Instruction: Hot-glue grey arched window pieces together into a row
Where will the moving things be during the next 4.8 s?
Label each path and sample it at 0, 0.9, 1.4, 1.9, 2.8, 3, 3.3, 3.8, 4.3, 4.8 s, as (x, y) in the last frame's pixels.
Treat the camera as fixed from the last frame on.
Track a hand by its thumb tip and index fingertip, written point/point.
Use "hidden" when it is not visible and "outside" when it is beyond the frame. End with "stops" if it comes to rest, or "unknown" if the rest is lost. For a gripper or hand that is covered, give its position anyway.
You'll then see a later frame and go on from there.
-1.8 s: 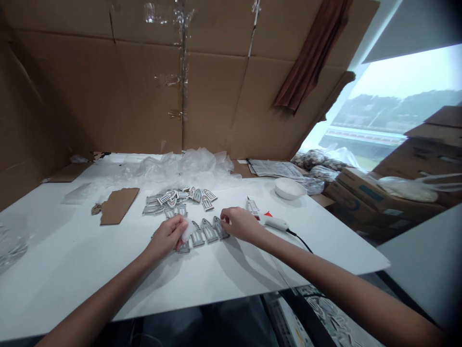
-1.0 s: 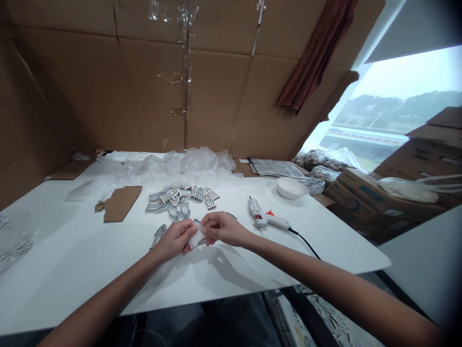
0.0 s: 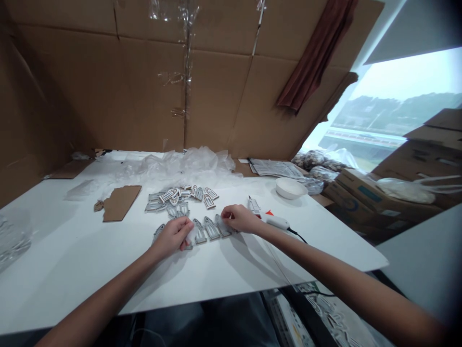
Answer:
small stack of translucent window panes: (191, 233) (189, 233) (188, 233) (187, 230) (185, 224) (185, 226) (182, 227) (169, 212) (174, 215) (163, 210)
left hand: (195, 221)/(189, 233) (194, 221)/(187, 233) (193, 221)/(186, 232) (190, 218)/(183, 231) (189, 215)/(182, 227) (190, 215)/(183, 228) (189, 212)/(183, 227) (173, 201)/(172, 213) (178, 206)/(175, 218) (166, 197)/(167, 207)
right hand: (219, 220)/(221, 220) (213, 221)/(214, 220) (213, 217)/(216, 215) (219, 218)/(222, 217) (191, 219)/(194, 221) (188, 223)/(190, 223) (188, 220)/(190, 226) (193, 224)/(191, 229) (180, 214)/(179, 215) (181, 216)/(179, 220)

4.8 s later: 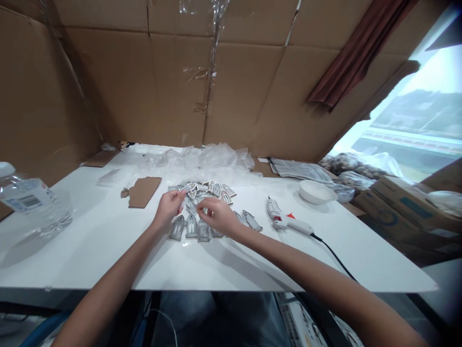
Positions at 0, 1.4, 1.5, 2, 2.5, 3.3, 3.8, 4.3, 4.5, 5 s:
small stack of translucent window panes: (183, 203) (175, 197) (176, 197) (182, 202) (181, 200) (188, 205) hidden hidden hidden hidden
left hand: (186, 191)/(186, 200) (176, 185)/(177, 192) (176, 185)/(177, 193) (184, 187)/(183, 199) (183, 187)/(183, 198) (190, 191)/(193, 199) (176, 184)/(178, 193) (177, 186)/(178, 198) (179, 186)/(179, 199) (182, 189)/(182, 202)
right hand: (200, 210)/(198, 214) (182, 218)/(187, 220) (177, 221)/(182, 222) (182, 202)/(185, 208) (201, 194)/(203, 193) (187, 201)/(189, 206) (188, 200)/(191, 198) (191, 205)/(192, 200) (192, 206)/(192, 201) (196, 187)/(195, 188)

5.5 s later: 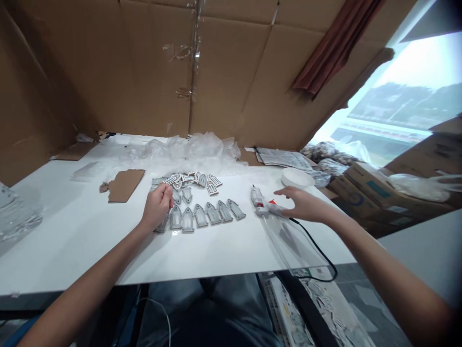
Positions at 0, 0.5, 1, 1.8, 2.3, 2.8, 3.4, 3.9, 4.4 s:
white hot glue gun with red trigger: (263, 205) (267, 204) (273, 194) (271, 179) (270, 190) (267, 193) (266, 200) stops
left hand: (172, 188)/(171, 201) (222, 224)/(212, 223) (213, 216)/(213, 225) (249, 246)/(248, 224) (246, 241)/(248, 227) (246, 240)/(246, 228) (245, 240)/(244, 227) (244, 238)/(245, 224) (245, 238)/(245, 224)
right hand: (282, 208)/(273, 194) (281, 217)/(273, 206) (279, 208)/(271, 199) (264, 191)/(256, 195) (267, 206)/(262, 209) (266, 208)/(266, 214) (265, 214)/(268, 222) (267, 218)/(264, 221) (266, 218)/(264, 222)

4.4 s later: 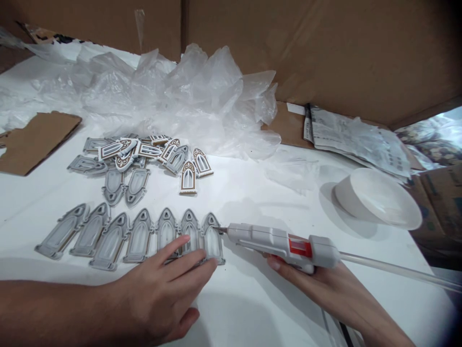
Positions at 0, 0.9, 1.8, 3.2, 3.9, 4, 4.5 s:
white hot glue gun with red trigger: (280, 246) (289, 236) (284, 240) (280, 246) (287, 254) stops
left hand: (202, 303)/(216, 269) (202, 298)/(213, 282) (203, 296)/(210, 285) (202, 297)/(211, 287) (200, 297)/(206, 289) (199, 296)/(205, 290) (197, 298)/(202, 292)
right hand: (269, 258)/(264, 250) (275, 249)/(271, 251) (270, 254)/(263, 250) (266, 259)/(260, 245) (279, 273)/(272, 267) stops

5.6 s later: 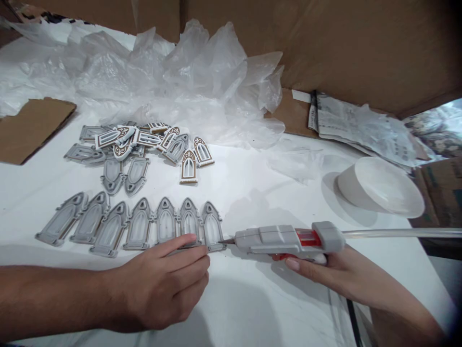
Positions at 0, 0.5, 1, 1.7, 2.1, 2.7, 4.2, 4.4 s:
white hot glue gun with red trigger: (288, 241) (292, 241) (293, 242) (297, 230) (291, 215) (284, 187) (264, 186) (254, 195)
left hand: (199, 282)/(203, 277) (199, 282)/(204, 276) (200, 281)/(207, 274) (201, 280)/(207, 275) (189, 290)/(200, 259) (171, 293)/(191, 250) (159, 300)/(189, 265) (159, 297)/(188, 266)
right hand: (280, 258)/(269, 249) (286, 260)/(282, 256) (288, 263)/(278, 256) (287, 249)/(278, 250) (268, 227)/(262, 226) (258, 206)/(286, 227) (254, 208)/(288, 221) (251, 212)/(275, 222)

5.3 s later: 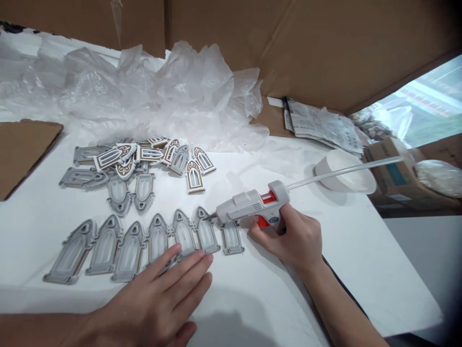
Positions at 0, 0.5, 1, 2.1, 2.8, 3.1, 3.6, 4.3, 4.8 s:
right hand: (257, 216)/(281, 229) (260, 218)/(287, 233) (257, 215)/(287, 230) (265, 226)/(286, 231) (265, 226)/(283, 232) (264, 224)/(282, 232) (253, 228)/(287, 232) (262, 225)/(284, 228) (262, 226)/(283, 227)

